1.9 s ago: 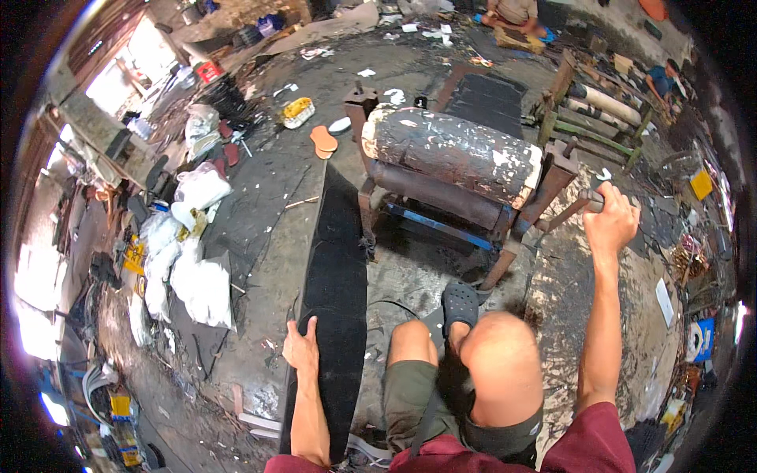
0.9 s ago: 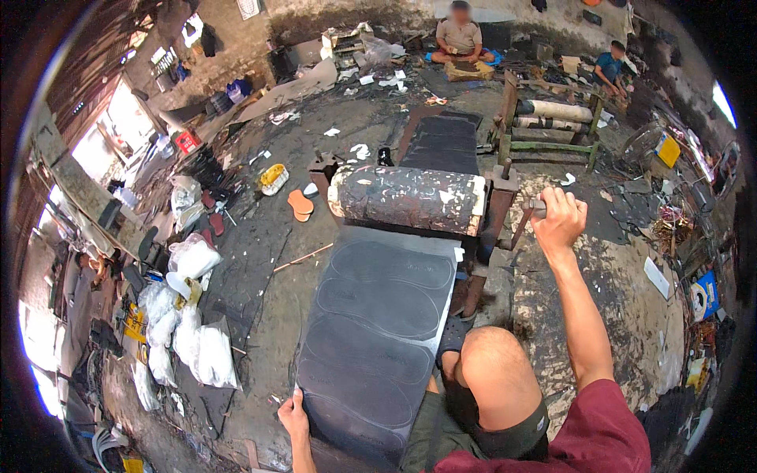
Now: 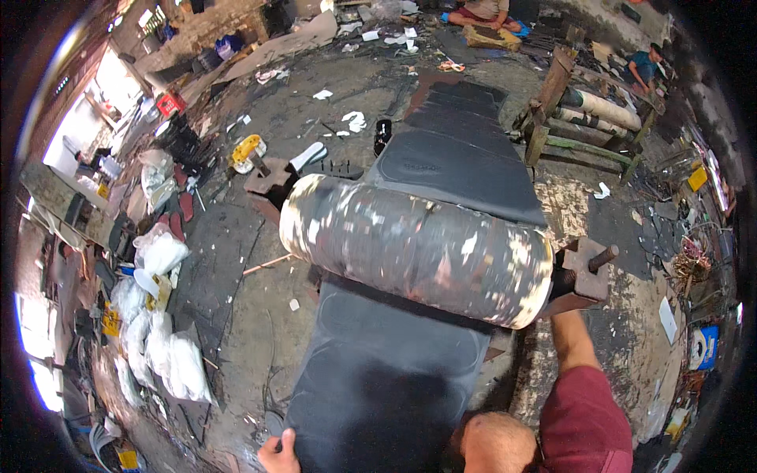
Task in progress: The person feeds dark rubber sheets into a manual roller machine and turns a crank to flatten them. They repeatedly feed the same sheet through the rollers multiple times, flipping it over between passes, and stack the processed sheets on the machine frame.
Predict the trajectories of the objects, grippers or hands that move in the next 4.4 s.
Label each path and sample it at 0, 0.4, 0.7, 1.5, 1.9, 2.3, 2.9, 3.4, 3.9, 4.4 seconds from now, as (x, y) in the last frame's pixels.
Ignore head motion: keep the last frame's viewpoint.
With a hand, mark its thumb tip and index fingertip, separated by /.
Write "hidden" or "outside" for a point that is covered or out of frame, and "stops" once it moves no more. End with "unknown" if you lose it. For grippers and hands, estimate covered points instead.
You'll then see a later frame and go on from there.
dark rubber sheet with sole outlines: (396, 349) (385, 376) (387, 368) (396, 358) (390, 349) (398, 355) (425, 396) (451, 397) (437, 388) (413, 366)
metal crank handle: (527, 319) (509, 320) (558, 271) (536, 310) (512, 316) (550, 414) (607, 214) (603, 211) (613, 216) (613, 222)
large roller with peeling paint: (414, 251) (414, 219) (411, 221) (421, 233) (411, 212) (416, 241) stops
left hand: (278, 431)/(279, 445) (314, 445)/(297, 438) (310, 456)/(292, 441) outside/(296, 471) outside/(296, 469) (306, 470)/(285, 462) (377, 343)/(368, 311) (398, 329)/(407, 307) (398, 322)/(411, 303) (391, 265)/(385, 284)
right hand: (537, 257)/(543, 247) (512, 324)/(517, 316) (553, 233)/(546, 227) (531, 305)/(531, 284) (502, 331)/(508, 314) (535, 428)/(547, 408) (610, 214)/(614, 209) (605, 221)/(612, 208) (617, 224)/(620, 210) (612, 232)/(616, 210)

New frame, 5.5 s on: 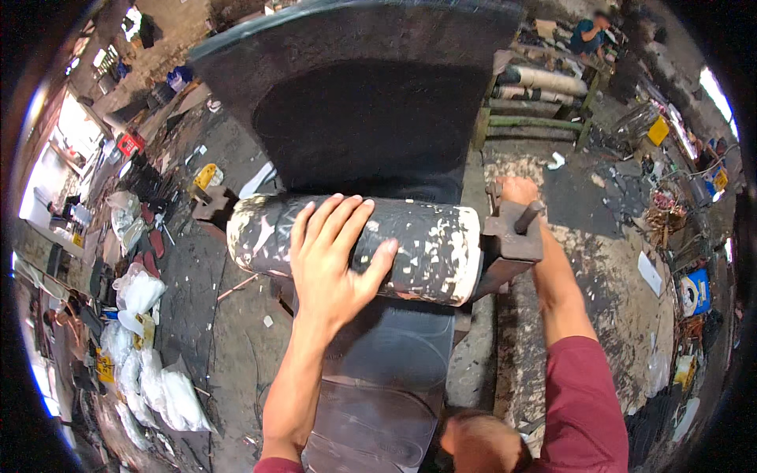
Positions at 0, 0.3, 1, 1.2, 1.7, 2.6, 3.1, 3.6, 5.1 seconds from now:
dark rubber sheet with sole outlines: (384, 325) (372, 340) (360, 348) (369, 327) (412, 168) stops
metal crank handle: (499, 189) (493, 206) (475, 398) (568, 300) (549, 269) (520, 228) (509, 229) (534, 236) (534, 236)
large roller with peeling paint: (355, 248) (350, 247) (359, 231) (356, 241) (355, 255) (350, 259) (352, 236) stops
left hand: (383, 247)/(364, 212) (310, 377)/(283, 360) (276, 341)/(262, 353) (294, 298)/(273, 299) (419, 217)/(385, 203) (402, 229)/(382, 209) (409, 252)/(390, 221) (408, 254)/(394, 217) (273, 182)/(276, 183)
right hand: (502, 190)/(503, 186) (498, 225)/(502, 221) (469, 401)/(478, 392) (572, 319)/(575, 307) (496, 256)/(500, 249) (525, 225)/(519, 207) (518, 223)/(509, 210) (418, 187)/(422, 182) (331, 247)/(373, 232)

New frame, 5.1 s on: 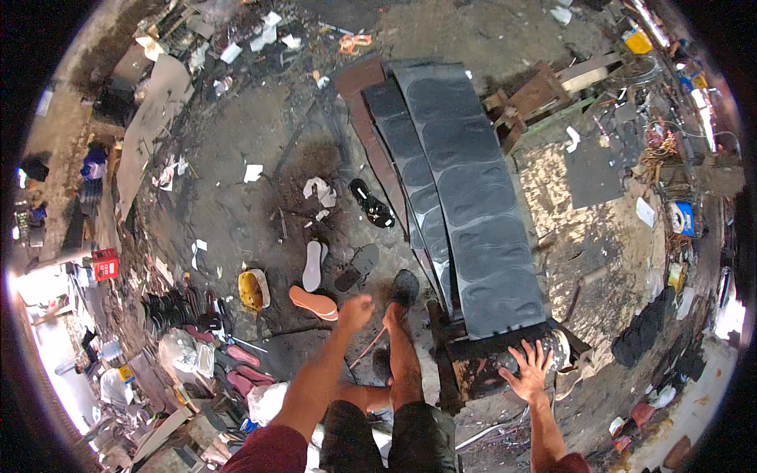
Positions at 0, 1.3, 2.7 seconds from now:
dark rubber sheet with sole outlines: (473, 195) (466, 194) (410, 203)
dark rubber sheet with sole outlines: (414, 183) (417, 182) (462, 161)
left hand: (373, 303)/(370, 297) (404, 221)/(404, 223) (350, 187)/(373, 187)
right hand: (501, 374)/(512, 350) (524, 273)/(538, 270) (463, 214)/(481, 205)

